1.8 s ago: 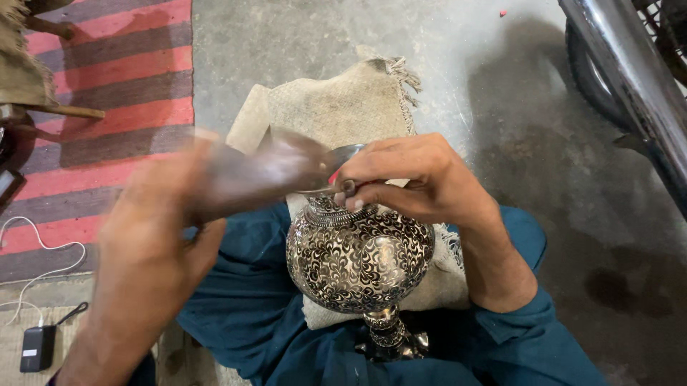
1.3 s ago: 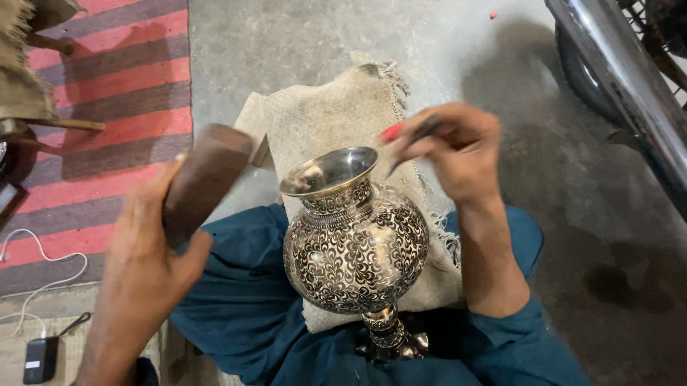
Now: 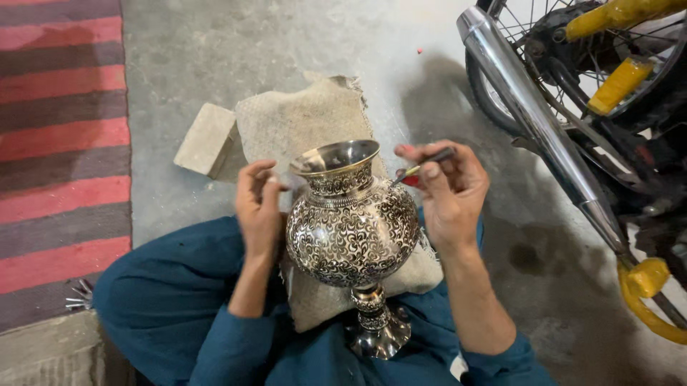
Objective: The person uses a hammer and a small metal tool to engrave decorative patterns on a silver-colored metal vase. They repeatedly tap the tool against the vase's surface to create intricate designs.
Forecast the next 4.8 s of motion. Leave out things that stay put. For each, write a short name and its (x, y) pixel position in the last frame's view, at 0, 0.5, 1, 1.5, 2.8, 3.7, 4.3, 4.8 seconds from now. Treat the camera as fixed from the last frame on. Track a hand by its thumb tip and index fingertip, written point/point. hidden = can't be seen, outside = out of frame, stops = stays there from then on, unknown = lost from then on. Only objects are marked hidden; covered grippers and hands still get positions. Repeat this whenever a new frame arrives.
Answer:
dark wooden mallet stick: hidden (260, 264) (209, 239) (220, 221) (198, 191) (213, 194) (210, 191) (221, 193)
small metal engraving chisel: (423, 164) (292, 168) (271, 173) (271, 172) (271, 173) (278, 176) (277, 175) (285, 174)
left hand: (273, 175)/(272, 158) (266, 295)/(256, 273) (257, 262)/(230, 224) (231, 257)/(207, 214) (198, 226)/(164, 173) (203, 219)/(177, 170) (207, 220)/(169, 163) (206, 224)/(192, 166)
right hand: (429, 163)/(428, 149) (299, 189)/(285, 161) (278, 190)/(267, 161) (280, 189)/(270, 160) (280, 188)/(269, 163) (286, 191)/(277, 165) (285, 192)/(278, 167) (292, 190)/(283, 165)

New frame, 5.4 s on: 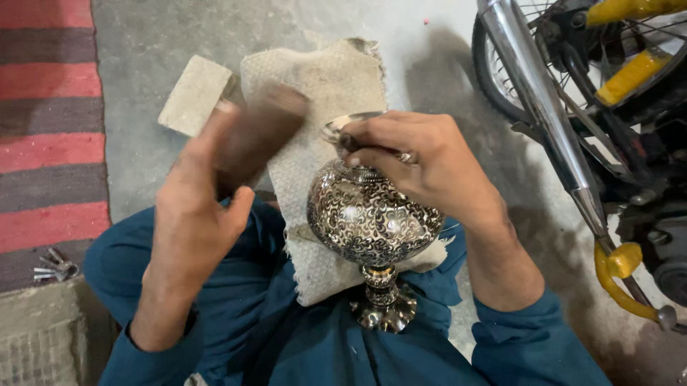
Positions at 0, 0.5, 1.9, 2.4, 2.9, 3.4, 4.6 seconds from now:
dark wooden mallet stick: (252, 145) (274, 157) (284, 152) (274, 141) (308, 150) (316, 147) (309, 130)
small metal engraving chisel: (348, 142) (357, 148) (371, 142) (381, 141) (390, 144) (395, 143) (409, 134)
left hand: (243, 184)/(229, 112) (247, 180)/(249, 117) (260, 170)/(264, 100) (275, 175)/(280, 104) (272, 177)/(285, 106) (279, 175)/(309, 102) (296, 161)/(322, 91)
right hand: (354, 158)/(342, 131) (360, 161)/(353, 136) (376, 157)/(371, 139) (383, 154)/(377, 133) (388, 157)/(386, 136) (393, 154)/(392, 133) (409, 149)/(406, 128)

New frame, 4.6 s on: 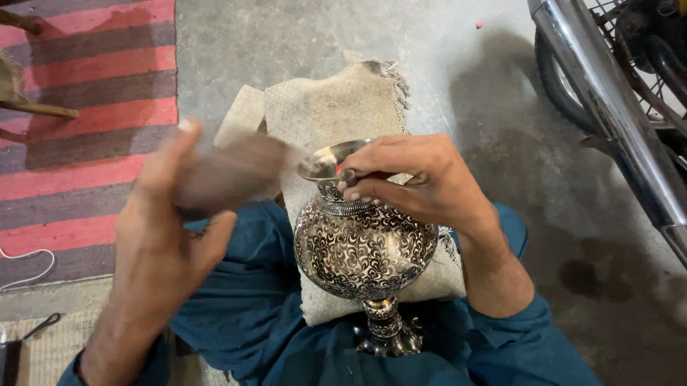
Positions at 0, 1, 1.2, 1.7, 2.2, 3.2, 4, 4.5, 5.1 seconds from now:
engraved metal vase: (366, 248) (366, 248) (366, 248) (366, 248) (366, 248) (366, 248) (366, 248) (359, 247) (343, 226)
dark wooden mallet stick: (225, 180) (271, 178) (279, 178) (284, 173) (293, 164) (300, 123) (273, 309) (288, 349) (288, 349)
small metal engraving chisel: (349, 177) (362, 178) (365, 180) (373, 175) (381, 170) (382, 166) (490, 263) (425, 356) (454, 362)
left hand: (226, 206)/(221, 146) (231, 206)/(253, 142) (237, 207)/(244, 126) (234, 195)/(265, 131) (225, 178)/(277, 118) (267, 178)/(298, 90) (270, 345)/(269, 289) (276, 230)/(261, 187) (302, 102)/(315, 129)
right hand: (352, 192)/(344, 171) (365, 190)/(358, 172) (368, 189)/(360, 168) (372, 190)/(365, 171) (377, 186)/(370, 165) (384, 177)/(378, 161) (478, 262)/(479, 252) (407, 346)/(406, 316) (438, 346)/(441, 335)

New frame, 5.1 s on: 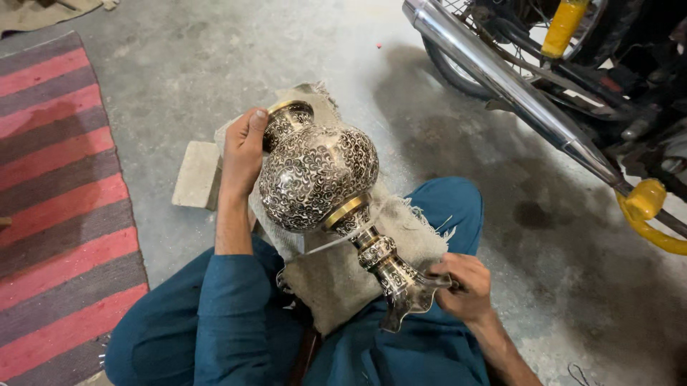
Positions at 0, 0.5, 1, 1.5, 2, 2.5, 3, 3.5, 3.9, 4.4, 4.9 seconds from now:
engraved metal vase: (325, 193) (325, 190) (323, 181) (326, 188) (302, 159) (307, 163) (306, 165) (303, 150) (317, 156) (331, 176) (322, 167)
small metal engraving chisel: (453, 284) (453, 273) (399, 179) (434, 237) (434, 247) (430, 240) (427, 234) (424, 229) (383, 138) (309, 61) (312, 69)
thin white string loop: (341, 240) (341, 240) (347, 222) (351, 247) (349, 253) (345, 273) (366, 306) (402, 215) (360, 164) (294, 85) (289, 92)
left hand: (265, 96)/(279, 120) (270, 90)/(282, 119) (275, 81)/(284, 111) (269, 86)/(278, 111) (249, 52)/(245, 84) (286, 52)/(273, 80) (297, 55)/(284, 87) (304, 32)/(302, 71) (291, 31)/(294, 66) (297, 57)/(311, 83) (295, 57)/(304, 73)
right hand: (437, 279)/(435, 266) (445, 265)/(428, 255) (377, 189)/(377, 180) (413, 248)/(426, 248) (408, 256)/(421, 257) (390, 307)/(404, 293) (362, 357)/(354, 344) (411, 234)/(414, 226) (358, 137)/(358, 131) (267, 65)/(272, 75) (256, 64)/(282, 86)

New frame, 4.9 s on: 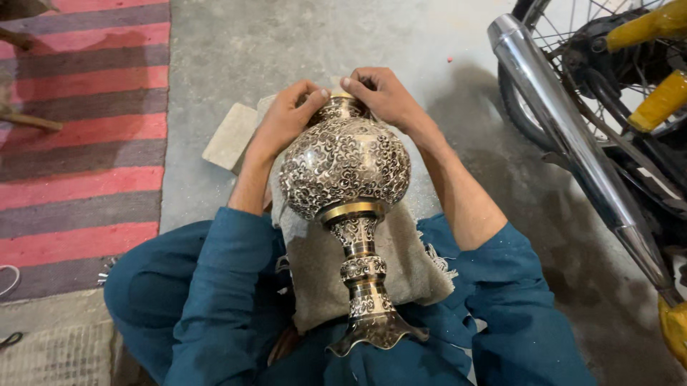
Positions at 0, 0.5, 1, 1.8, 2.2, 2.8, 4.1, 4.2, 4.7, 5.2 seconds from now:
engraved metal vase: (346, 182) (348, 177) (347, 176) (343, 117) (344, 112) (336, 110) (341, 122) stops
dark wooden mallet stick: (283, 345) (283, 345) (283, 345) hidden hidden hidden (283, 299) (274, 307) (187, 228) (222, 173)
small metal engraving chisel: (366, 83) (379, 92) hidden hidden hidden hidden (267, 103) (262, 104) stops
beige woven sack pad: (397, 263) (397, 263) (397, 263) (391, 205) (381, 199) (333, 209) (318, 208) stops
thin white string loop: (337, 94) (343, 94) (316, 116) (276, 149) stops
left hand: (350, 68)/(356, 84) (348, 83)/(331, 73) (374, 66)/(373, 92) outside/(376, 18) outside/(394, 18) outside/(379, 14) (287, 312)/(283, 301) (266, 320)/(262, 299) (235, 253)/(206, 232) (261, 203)/(216, 170)
right hand: (309, 63)/(329, 91) (340, 100)/(330, 73) (352, 104)/(352, 114) (376, 63)/(368, 71) (382, 140)/(376, 150) (364, 180)/(362, 186) (287, 120)/(269, 106) (282, 117)/(265, 107) stops

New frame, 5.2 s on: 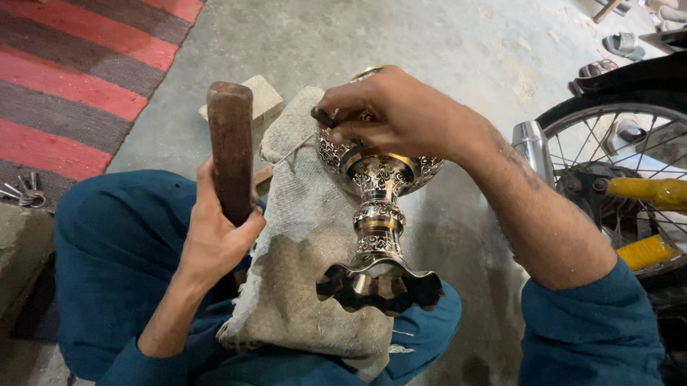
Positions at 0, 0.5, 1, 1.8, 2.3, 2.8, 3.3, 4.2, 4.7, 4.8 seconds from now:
dark wooden mallet stick: (233, 159) (245, 146) (242, 143) (269, 145) (245, 139) (228, 125) (276, 134) (279, 124) (274, 111) (284, 116)
small metal engraving chisel: (321, 116) (322, 117) (325, 121) (331, 122) (330, 122) (332, 118) (341, 119) (349, 113) (356, 107) (355, 109)
left hand: (258, 208)/(228, 152) (258, 197)/(221, 125) (252, 190)/(229, 119) (254, 186)/(227, 118) (253, 182)/(227, 116) (261, 172)/(225, 106) (262, 171)/(247, 108) (255, 168)/(252, 97) (256, 156)/(250, 83) (263, 151)/(246, 75)
right hand: (333, 138)/(323, 120) (334, 140)/(327, 124) (335, 140)/(324, 120) (341, 141)/(333, 125) (341, 140)/(330, 121) (345, 137)/(334, 118) (351, 136)/(340, 119) (361, 133)/(355, 119) (365, 132)/(353, 108) (365, 133)/(357, 113)

